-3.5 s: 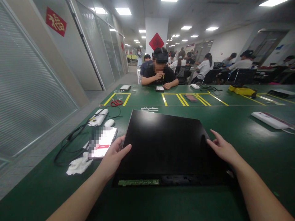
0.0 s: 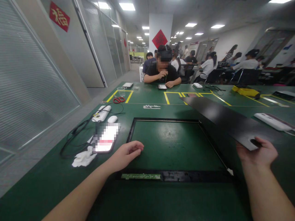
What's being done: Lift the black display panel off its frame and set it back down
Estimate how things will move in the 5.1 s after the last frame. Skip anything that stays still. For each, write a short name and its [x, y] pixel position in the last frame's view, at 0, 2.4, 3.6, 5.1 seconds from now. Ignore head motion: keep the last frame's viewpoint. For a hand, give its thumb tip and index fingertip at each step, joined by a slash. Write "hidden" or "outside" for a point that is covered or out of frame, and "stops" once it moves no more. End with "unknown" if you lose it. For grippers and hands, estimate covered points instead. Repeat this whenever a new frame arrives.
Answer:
black display panel: [221, 120] [158, 140] [166, 142] [168, 142]
left hand: [142, 151]/[144, 150] [122, 133]/[124, 124] [134, 137]/[134, 128] [134, 133]/[133, 131]
right hand: [253, 138]/[258, 135] [207, 139]/[206, 136] unknown

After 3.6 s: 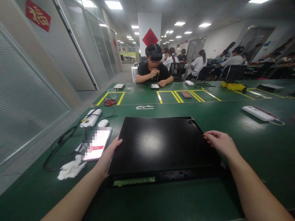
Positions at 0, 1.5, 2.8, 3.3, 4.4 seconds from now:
left hand: [126, 141]/[126, 131] [125, 137]/[125, 134] [125, 146]/[127, 140] [125, 146]/[126, 141] [124, 149]/[126, 139]

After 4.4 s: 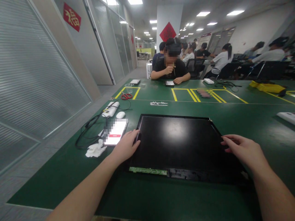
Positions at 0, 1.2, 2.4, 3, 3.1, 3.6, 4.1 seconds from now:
black display panel: [177, 141] [177, 138] [176, 138] [175, 138] [176, 136] [175, 134] [180, 129]
left hand: [139, 140]/[141, 131] [141, 136]/[137, 126] unknown

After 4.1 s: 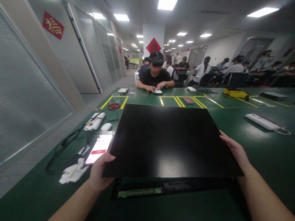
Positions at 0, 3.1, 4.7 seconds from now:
black display panel: [168, 138] [179, 140] [152, 146]
left hand: [116, 157]/[124, 148] [129, 145]/[130, 142] [116, 145]/[113, 141]
right hand: [218, 136]/[213, 129] [223, 140]/[222, 135] [210, 136]/[205, 134]

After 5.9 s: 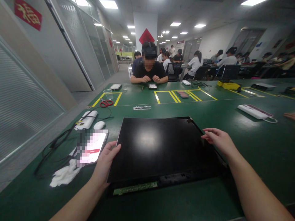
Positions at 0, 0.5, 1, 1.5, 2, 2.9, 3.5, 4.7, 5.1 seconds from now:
black display panel: [159, 145] [160, 145] [160, 146] [160, 146] [160, 145] [162, 147] [163, 148] [165, 147] [165, 147]
left hand: [123, 146]/[120, 143] [124, 146]/[120, 143] [124, 145]/[121, 143] [125, 146]/[122, 144] [124, 145]/[122, 144] [124, 151]/[122, 153] [124, 153]/[123, 154] [135, 183]/[142, 176] [129, 185]/[142, 179]
right hand: [204, 132]/[203, 131] [201, 134]/[199, 134] [200, 135]/[198, 136] [200, 136]/[198, 137] [200, 136]/[198, 137] [200, 136]/[198, 137] [201, 136]/[199, 136] [203, 134]/[201, 134] [204, 134]/[203, 134]

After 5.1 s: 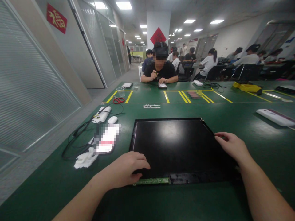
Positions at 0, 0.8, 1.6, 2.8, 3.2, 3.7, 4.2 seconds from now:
black display panel: [174, 145] [172, 144] [170, 144] [170, 144] [169, 141] stops
black frame with green circuit board: [182, 179] [182, 179] [182, 179] [182, 179] [177, 174] stops
left hand: [139, 175]/[151, 172] [136, 172]/[148, 173] [136, 153]/[141, 150] [128, 147]/[131, 141] [128, 141]/[133, 132] [130, 142]/[130, 132] [135, 139]/[132, 133]
right hand: [215, 136]/[214, 136] [217, 140]/[213, 138] [210, 139]/[209, 138] stops

